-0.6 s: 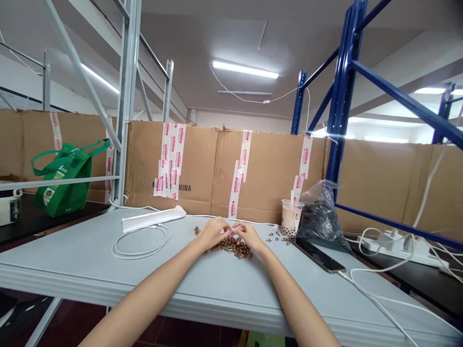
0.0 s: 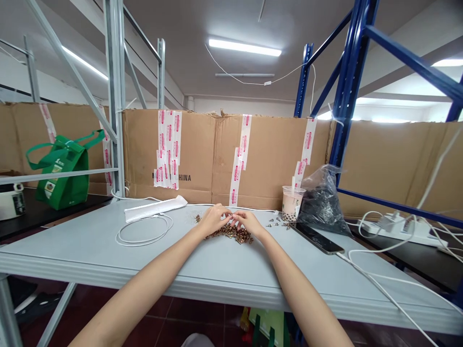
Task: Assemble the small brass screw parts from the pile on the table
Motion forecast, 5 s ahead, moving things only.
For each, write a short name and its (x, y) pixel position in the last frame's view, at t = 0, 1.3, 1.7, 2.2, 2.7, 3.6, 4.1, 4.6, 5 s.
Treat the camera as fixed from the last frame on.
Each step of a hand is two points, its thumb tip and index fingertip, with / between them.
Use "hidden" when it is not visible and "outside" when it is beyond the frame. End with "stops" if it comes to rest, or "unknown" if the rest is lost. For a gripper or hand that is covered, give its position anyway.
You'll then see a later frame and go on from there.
left hand: (232, 216)/(233, 217) (233, 215)/(232, 214) (231, 212)/(231, 210) (233, 214)/(231, 217) (232, 211)/(231, 211) (227, 205)/(227, 212) (228, 206)/(227, 210) (230, 208)/(229, 213) (231, 210)/(230, 214)
right hand: (232, 215)/(231, 219) (234, 210)/(234, 218) (235, 208)/(233, 215) (237, 214)/(239, 221) (236, 209)/(233, 216) (238, 210)/(236, 207) (235, 213)/(234, 211) stops

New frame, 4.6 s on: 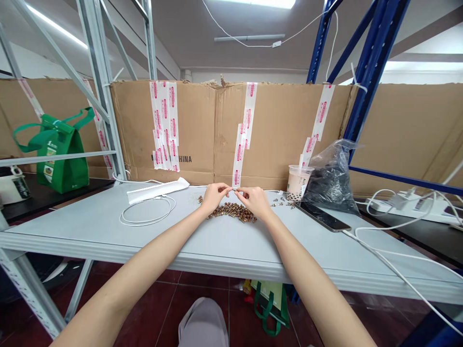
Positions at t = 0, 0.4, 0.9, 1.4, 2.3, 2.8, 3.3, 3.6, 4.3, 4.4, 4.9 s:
left hand: (233, 187)/(231, 193) (234, 190)/(232, 194) (235, 194)/(234, 193) (235, 196)/(234, 195) (234, 195)/(232, 196) (234, 196)/(232, 196) stops
right hand: (237, 192)/(236, 191) (238, 192)/(234, 193) (237, 193)/(233, 198) (236, 195)/(233, 200) (235, 195)/(236, 202) (237, 193)/(238, 202) (235, 194)/(239, 202) (237, 192)/(242, 206) (236, 195)/(238, 199) (235, 197)/(237, 200) (234, 196)/(239, 204)

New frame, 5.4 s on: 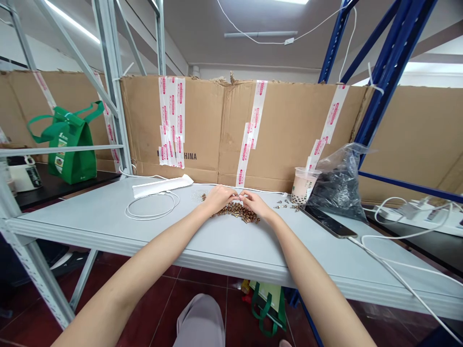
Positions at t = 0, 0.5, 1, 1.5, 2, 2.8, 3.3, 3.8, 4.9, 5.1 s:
small brass screw part: (239, 196) (238, 194) (240, 194) (239, 193) (239, 194) (240, 193) (240, 191) (242, 190) (230, 186) (211, 188)
left hand: (239, 198)/(237, 197) (241, 198)/(236, 197) (240, 198)/(238, 196) (241, 198)/(239, 198) (240, 195)/(240, 194) (240, 195)/(240, 194) (240, 194)/(241, 192) (241, 194)/(241, 192) (233, 195)/(231, 188) (212, 191)/(210, 188)
right hand: (239, 196)/(241, 201) (240, 194)/(244, 202) (240, 193)/(244, 202) (240, 192)/(246, 204) (241, 189)/(244, 206) (241, 190)/(243, 201) (242, 188)/(242, 198) (244, 187)/(243, 196) (253, 194)/(255, 197) (274, 202)/(276, 198)

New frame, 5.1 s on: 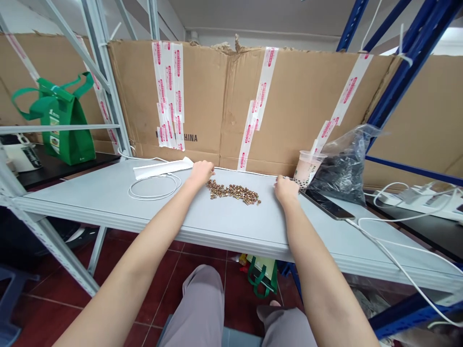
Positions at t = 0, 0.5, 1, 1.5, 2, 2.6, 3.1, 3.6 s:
small brass screw part: hidden hidden (214, 203) (226, 193) (233, 187) (239, 181) (240, 177) (242, 175)
left hand: (215, 173)/(212, 171) (195, 177)/(196, 172) (195, 186)/(194, 178) (193, 183)/(195, 176) (219, 170)/(218, 171) (239, 181)/(237, 182) (240, 178)/(239, 176) (242, 176)/(242, 175)
right hand: (276, 185)/(279, 182) (217, 199)/(210, 193) (217, 205)/(213, 204) (226, 195)/(226, 192) (235, 189)/(234, 187) (240, 184)/(245, 182) (238, 180)/(246, 179) (244, 178)/(249, 179)

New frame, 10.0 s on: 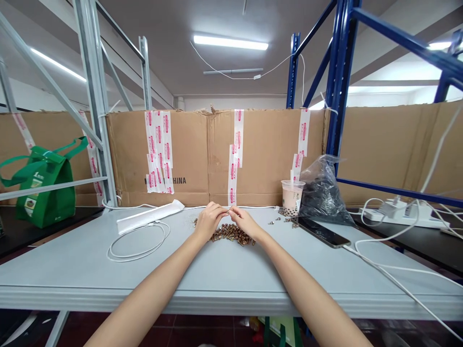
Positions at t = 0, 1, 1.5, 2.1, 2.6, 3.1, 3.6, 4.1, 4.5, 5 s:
small brass screw part: (229, 210) (230, 208) (230, 208) (229, 209) (230, 209) (201, 207) hidden hidden hidden hidden
small brass screw part: hidden hidden hidden hidden hidden hidden hidden hidden (216, 227) (225, 217)
left hand: (227, 213)/(229, 213) (229, 212)/(231, 211) (230, 211)/(231, 209) (229, 212)/(230, 210) (230, 212)/(230, 211) (204, 209)/(203, 205) (186, 221)/(182, 218) (183, 227)/(180, 222) (180, 225)/(180, 220) (209, 215)/(209, 217)
right hand: (230, 211)/(232, 218) (231, 207)/(234, 215) (232, 206)/(234, 215) (230, 208)/(234, 217) (231, 206)/(232, 215) (247, 214)/(251, 216) (243, 214)/(245, 210) (204, 245)/(204, 246) (218, 228)/(216, 228) (227, 219)/(226, 217)

